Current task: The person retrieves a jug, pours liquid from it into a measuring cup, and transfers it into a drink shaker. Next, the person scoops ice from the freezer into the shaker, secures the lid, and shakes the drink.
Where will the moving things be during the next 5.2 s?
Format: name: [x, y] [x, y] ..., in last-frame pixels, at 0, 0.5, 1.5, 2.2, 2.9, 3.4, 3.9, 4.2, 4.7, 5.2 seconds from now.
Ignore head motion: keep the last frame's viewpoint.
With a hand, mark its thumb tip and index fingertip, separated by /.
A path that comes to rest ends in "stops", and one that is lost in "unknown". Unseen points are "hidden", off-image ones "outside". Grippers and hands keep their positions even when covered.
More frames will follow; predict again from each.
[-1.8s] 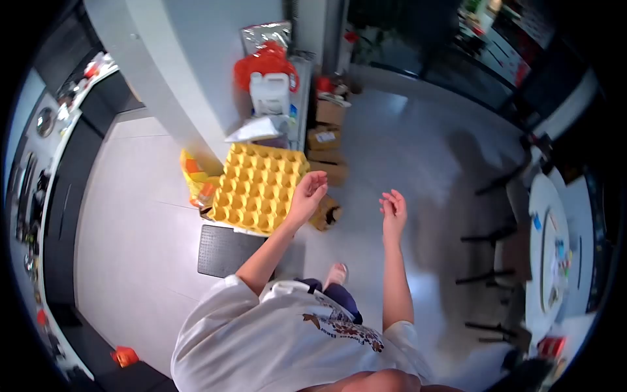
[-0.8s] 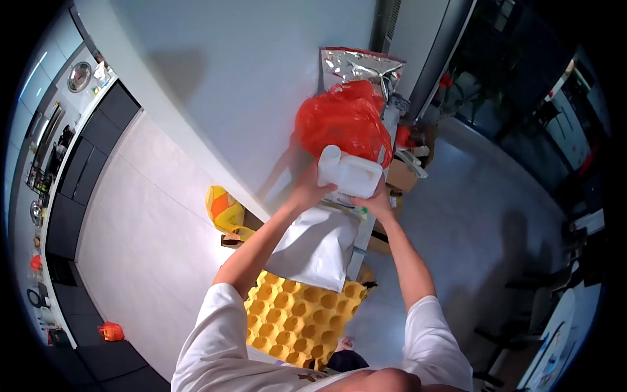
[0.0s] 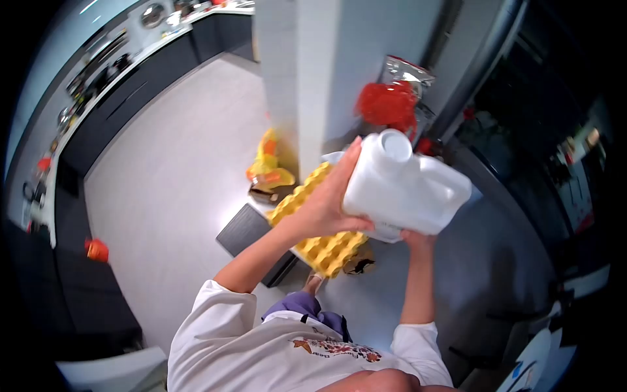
white plastic jug: [404, 191] [190, 280] [96, 154] [133, 76] [179, 31] [198, 14] [216, 4] [223, 1] outside [231, 1]
white screw cap: [395, 147] [152, 269] [84, 146] [126, 68] [174, 25] [195, 8] outside outside outside [227, 6]
left hand: [370, 230]/[360, 145] [181, 309]/[136, 266] [84, 162]/[83, 148] [126, 68]/[127, 64] [174, 24]/[175, 23] [193, 9]/[196, 6] outside outside outside [227, 5]/[227, 5]
right hand: [397, 225]/[413, 193] [185, 315]/[198, 248] [90, 143]/[90, 137] [132, 70]/[134, 67] [178, 26]/[180, 24] [198, 10]/[200, 9] [216, 1]/outside outside outside outside

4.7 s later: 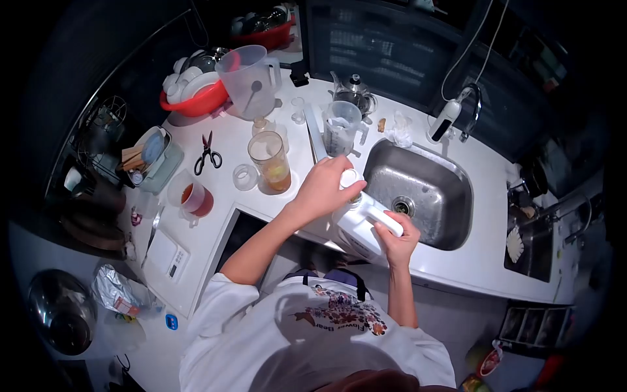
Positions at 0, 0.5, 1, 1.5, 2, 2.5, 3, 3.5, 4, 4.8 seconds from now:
white plastic jug: [364, 223] [371, 216] [370, 211] [372, 211] [391, 221] [394, 234] [382, 231] [377, 229] stops
white screw cap: [349, 179] [311, 201] stops
small clear measuring jigger: [298, 109] [298, 109] [301, 114] [297, 106] [339, 186] [343, 205] stops
left hand: [358, 187]/[349, 175] [315, 205]/[307, 194] [311, 126]/[295, 120] [304, 106]/[290, 108] [347, 196]/[337, 182] [342, 222]/[329, 205] [370, 245]/[370, 229] [367, 241]/[369, 228] [365, 239]/[370, 231] [367, 240]/[372, 234]
right hand: [377, 225]/[385, 215] [387, 220]/[395, 210] [386, 221]/[397, 212] [388, 224]/[397, 225] [406, 227]/[417, 231] [411, 237]/[422, 243] [392, 222]/[403, 226] [381, 214]/[392, 218] [373, 209]/[387, 213] [374, 208]/[386, 211]

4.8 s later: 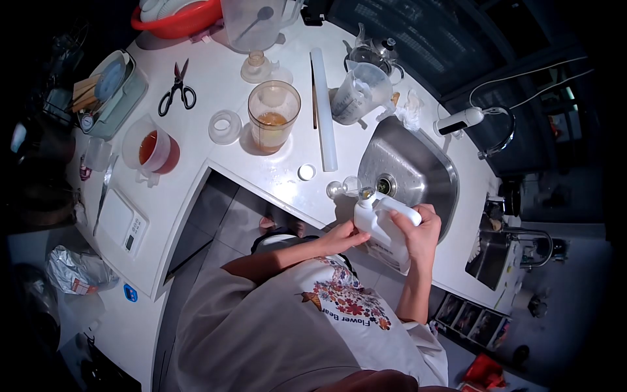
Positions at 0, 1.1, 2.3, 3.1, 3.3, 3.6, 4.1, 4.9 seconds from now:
white plastic jug: [383, 229] [382, 229] [382, 230] [383, 229] [384, 228] [384, 229] [395, 228] [391, 214]
small clear measuring jigger: [345, 187] [345, 187] [345, 187] [345, 187] [345, 187] [345, 187] [345, 187] [328, 184]
left hand: [367, 236]/[370, 226] [370, 234]/[372, 227] [370, 233]/[374, 229] [369, 234]/[372, 225] [369, 234]/[368, 222] [368, 234]/[367, 220] [360, 231]/[360, 216] [341, 197]/[335, 177]
right hand: [394, 214]/[404, 218] [393, 212]/[404, 216] [390, 210]/[404, 212] [394, 214]/[406, 219] [397, 216]/[407, 221] [398, 216]/[406, 222] [413, 230]/[419, 238] [406, 224]/[410, 231]

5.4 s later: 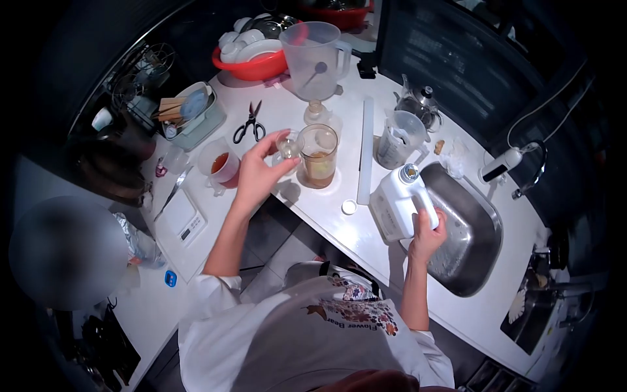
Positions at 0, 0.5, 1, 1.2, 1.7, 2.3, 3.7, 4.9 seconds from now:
white plastic jug: [402, 203] [395, 188] stops
white screw cap: [349, 207] [349, 207] [349, 207] [349, 201] [351, 179] [401, 149] [396, 146] [391, 161]
small clear measuring jigger: [288, 147] [307, 136] [311, 136] [305, 137] [317, 138] [273, 122] [290, 133] [290, 133]
left hand: [297, 161]/[288, 132] [295, 136]/[307, 123] [302, 139]/[316, 125] [302, 146]/[306, 123] [304, 142]/[316, 124] [279, 125]/[267, 118] [289, 156]/[274, 144] [335, 166]/[297, 142]
right hand: [421, 210]/[423, 216] [412, 192]/[416, 196] [362, 229]/[362, 215] [350, 212]/[347, 205] [352, 191]/[354, 170] [401, 162]/[400, 143] [391, 146]/[412, 155] [403, 184]/[410, 173]

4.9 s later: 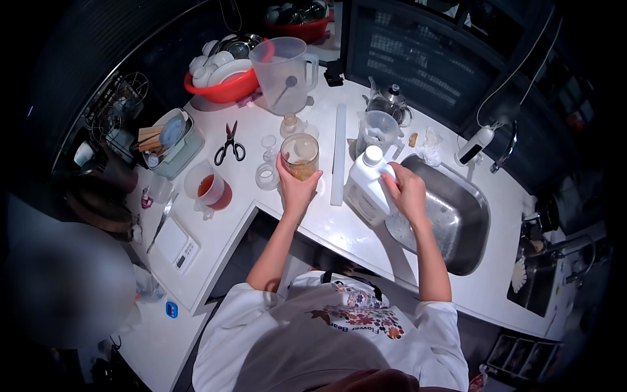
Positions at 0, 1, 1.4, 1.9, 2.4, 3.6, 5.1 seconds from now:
clear drink shaker cup: [300, 161] [410, 276] outside hidden hidden hidden hidden
left hand: [319, 172]/[279, 153] [408, 323]/[426, 260] outside unknown
right hand: [385, 176]/[390, 165] [392, 319]/[426, 273] outside unknown

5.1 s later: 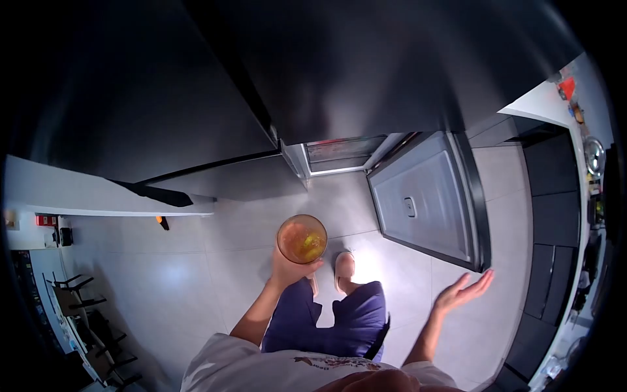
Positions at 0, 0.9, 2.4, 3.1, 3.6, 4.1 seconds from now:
clear drink shaker cup: [302, 240] [309, 209] [306, 208] [310, 200] [317, 196] [305, 197]
clear freezer ice drawer: [338, 167] [339, 172] [344, 179] stops
clear plastic ice scoop: hidden hidden [331, 169] [348, 171] [330, 188] [348, 170]
left hand: [318, 264]/[292, 223] [321, 221]/[303, 203] [317, 220]/[300, 203] [317, 214]/[299, 192] [325, 211]/[308, 186] [315, 211]/[296, 185]
right hand: [467, 270]/[487, 266] [342, 187]/[342, 186] [334, 176]/[340, 172] [359, 181]/[362, 176] [349, 182]/[351, 180] [372, 181]/[369, 171]

